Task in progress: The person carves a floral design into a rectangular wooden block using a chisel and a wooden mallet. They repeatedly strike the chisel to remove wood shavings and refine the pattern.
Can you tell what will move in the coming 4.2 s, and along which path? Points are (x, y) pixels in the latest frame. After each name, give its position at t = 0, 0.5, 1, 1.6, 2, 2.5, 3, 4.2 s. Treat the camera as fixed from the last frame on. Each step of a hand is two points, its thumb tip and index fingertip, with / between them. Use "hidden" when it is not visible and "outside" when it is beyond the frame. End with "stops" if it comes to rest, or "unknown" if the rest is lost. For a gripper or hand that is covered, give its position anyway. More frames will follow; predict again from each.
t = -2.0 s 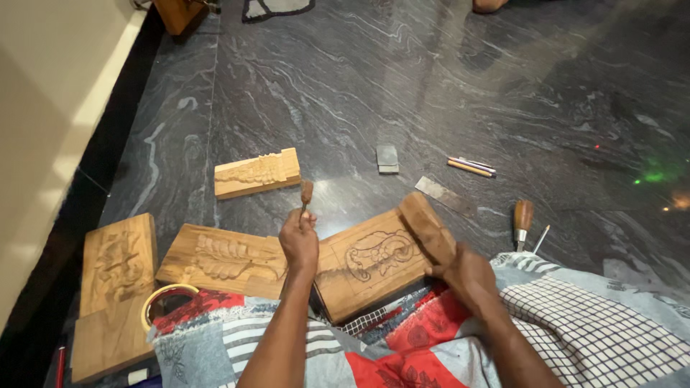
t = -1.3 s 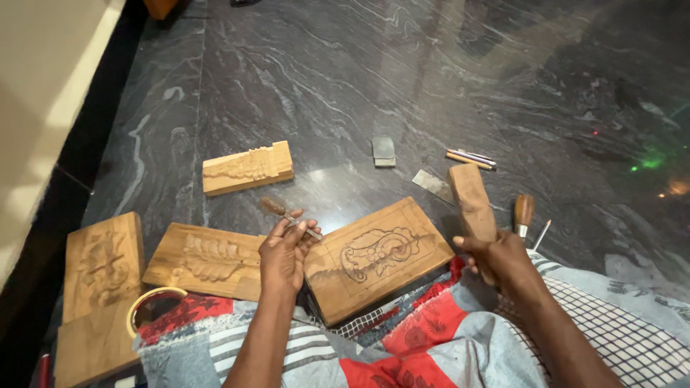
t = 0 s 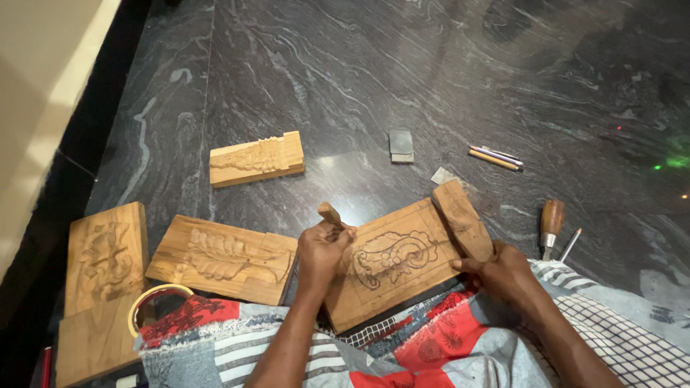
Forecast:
small wooden-handled carving chisel: (335, 220) (337, 215) (344, 215) (345, 214) (345, 213) (349, 212) (352, 214) (359, 215)
wooden club mallet: (464, 222) (464, 223) (463, 223) (467, 217) (465, 194) (543, 124) (394, 170) (465, 206)
left hand: (347, 233)/(350, 229) (350, 223)/(356, 224) (355, 227)/(360, 223) (356, 225)/(360, 224) (357, 224)/(360, 224) (360, 226)/(366, 223) (364, 230)/(367, 226) (367, 230)/(368, 230)
right hand: (456, 262)/(471, 262) (456, 263)/(469, 259) (456, 263)/(470, 263) (457, 257)/(467, 250) (449, 245)/(463, 228) (474, 196)/(504, 166) (427, 211)/(442, 186) (456, 259)/(476, 240)

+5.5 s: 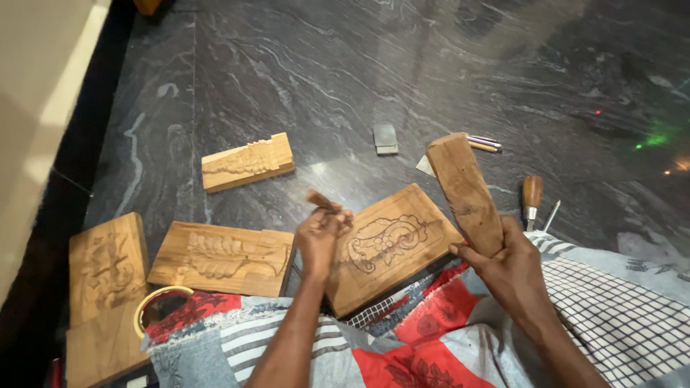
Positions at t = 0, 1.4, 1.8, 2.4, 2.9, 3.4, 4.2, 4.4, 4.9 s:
small wooden-handled carving chisel: (326, 206) (363, 224) (353, 218) (340, 212) (357, 222) (311, 212) (334, 211) (340, 211) (354, 220)
wooden club mallet: (467, 196) (450, 202) (422, 218) (443, 205) (457, 192) (438, 206) (429, 209) (429, 210) (393, 224)
left hand: (339, 215)/(340, 208) (363, 228)/(371, 226) (353, 232)/(356, 223) (348, 224)/(353, 218) (354, 233)/(363, 224) (328, 217)/(329, 212) (345, 223)/(350, 217) (346, 223)/(353, 217) (355, 232)/(359, 223)
right hand: (455, 248)/(480, 231) (444, 254)/(474, 232) (431, 266)/(452, 233) (443, 257)/(467, 237) (440, 248)/(476, 217) (438, 256)/(465, 234) (434, 262)/(458, 239) (433, 260)/(456, 235) (417, 261)/(437, 236)

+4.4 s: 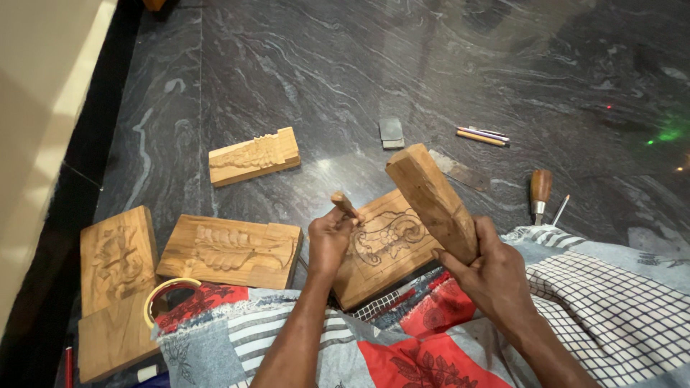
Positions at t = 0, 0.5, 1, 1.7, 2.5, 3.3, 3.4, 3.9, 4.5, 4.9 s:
small wooden-handled carving chisel: (346, 207) (360, 216) (327, 206) (340, 204) (360, 204) (346, 197) (347, 196) (366, 200) (338, 200) (342, 200)
wooden club mallet: (434, 205) (399, 219) (451, 208) (444, 211) (431, 184) (448, 197) (450, 197) (534, 111) (465, 176) (456, 179)
left hand: (352, 220)/(359, 213) (361, 227)/(364, 219) (346, 214)/(345, 212) (351, 216)/(353, 212) (360, 221)/(359, 216) (359, 212)/(359, 210) (359, 213)/(359, 211) (367, 217)/(364, 208) (349, 210)/(351, 206) (353, 213)/(355, 210)
right hand: (439, 255)/(463, 230) (423, 255)/(443, 230) (448, 259)/(476, 251) (442, 261)/(466, 246) (440, 238)/(465, 211) (451, 250)/(469, 229) (450, 249)/(469, 231) (467, 186)/(492, 187) (456, 229)/(475, 211) (452, 233)/(470, 212)

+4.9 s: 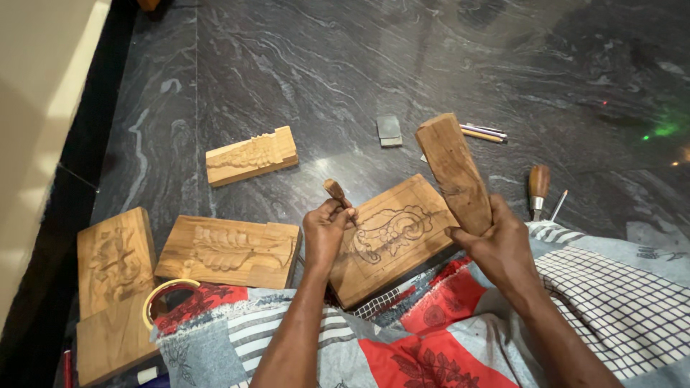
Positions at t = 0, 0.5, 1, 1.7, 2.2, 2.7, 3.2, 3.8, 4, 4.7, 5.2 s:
small wooden-handled carving chisel: (340, 197) (343, 197) (352, 210) (366, 196) (334, 196) (338, 198) (339, 198) (339, 197) (339, 198) (357, 207) (275, 199)
wooden club mallet: (455, 176) (450, 177) (450, 176) (418, 147) (453, 183) (443, 184) (441, 187) (437, 190) (435, 192) (398, 182) (450, 183)
left hand: (351, 211)/(353, 207) (353, 211)/(357, 204) (360, 222)/(359, 214) (363, 215)/(365, 208) (343, 208)/(347, 202) (351, 211)/(353, 205) (349, 213)/(352, 205) (350, 213)/(353, 205) (351, 212)/(354, 206) (359, 220)/(360, 215) (295, 201)/(296, 197)
right hand: (451, 231)/(469, 209) (447, 234)/(462, 208) (447, 233)/(465, 211) (433, 200)/(450, 174) (450, 239)/(470, 212) (449, 242)/(465, 218) (447, 245)/(461, 219) (446, 246)/(461, 224) (444, 249)/(456, 223) (427, 224)/(447, 201) (455, 232)/(477, 205)

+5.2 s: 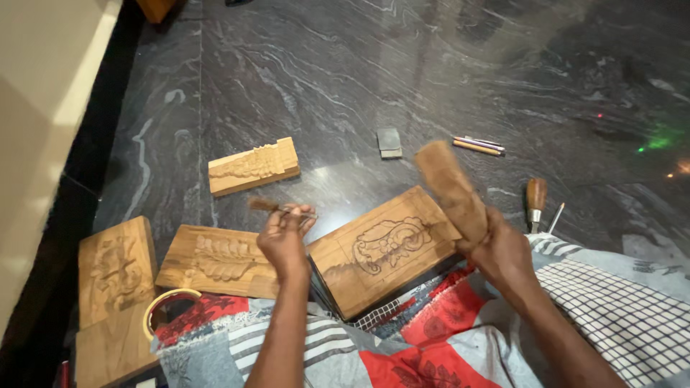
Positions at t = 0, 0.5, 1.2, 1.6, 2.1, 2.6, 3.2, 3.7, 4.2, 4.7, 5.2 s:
small wooden-handled carving chisel: (277, 209) (315, 260) (320, 156) (335, 226) (299, 203) (305, 225) (287, 219) (307, 226) (346, 200) (347, 199) (358, 200)
wooden club mallet: (452, 194) (447, 193) (446, 238) (454, 216) (443, 249) (427, 227) (440, 222) (426, 225) (484, 205) (477, 203) (471, 147)
wooden block with drawn floral design: (386, 250) (383, 251) (369, 238) (364, 240) (359, 251) (357, 240) (364, 236) (354, 238) (360, 234) stops
left hand: (297, 211)/(298, 207) (323, 271)/(313, 259) (314, 168)/(319, 173) (330, 247)/(328, 240) (308, 226)/(314, 222) (310, 242)/(315, 239) (300, 237)/(302, 229) (329, 226)/(330, 224) (363, 214)/(362, 212) (362, 214)/(363, 211) (370, 215)/(368, 218)
right hand: (457, 243)/(479, 217) (433, 233)/(456, 213) (424, 283)/(437, 273) (427, 243)/(434, 245) (417, 275)/(423, 273) (405, 250)/(403, 250) (415, 233)/(407, 240) (403, 237)/(398, 243) (457, 227)/(450, 228) (448, 231)/(448, 231) (442, 204)/(479, 176)

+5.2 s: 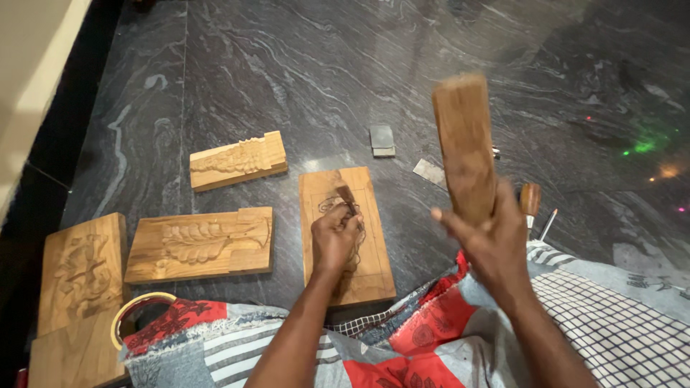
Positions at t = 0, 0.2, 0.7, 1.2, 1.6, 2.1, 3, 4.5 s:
wooden club mallet: (467, 153) (461, 76) (422, 115) (358, 168) (444, 73) (441, 69) (414, 90) (407, 102)
right hand: (435, 210)/(473, 183) (425, 148)/(469, 112) (419, 184)/(453, 132) (410, 184)/(387, 150) (424, 151)/(461, 100) (408, 139)/(447, 84) (415, 170)/(448, 106) (413, 181)/(442, 112)

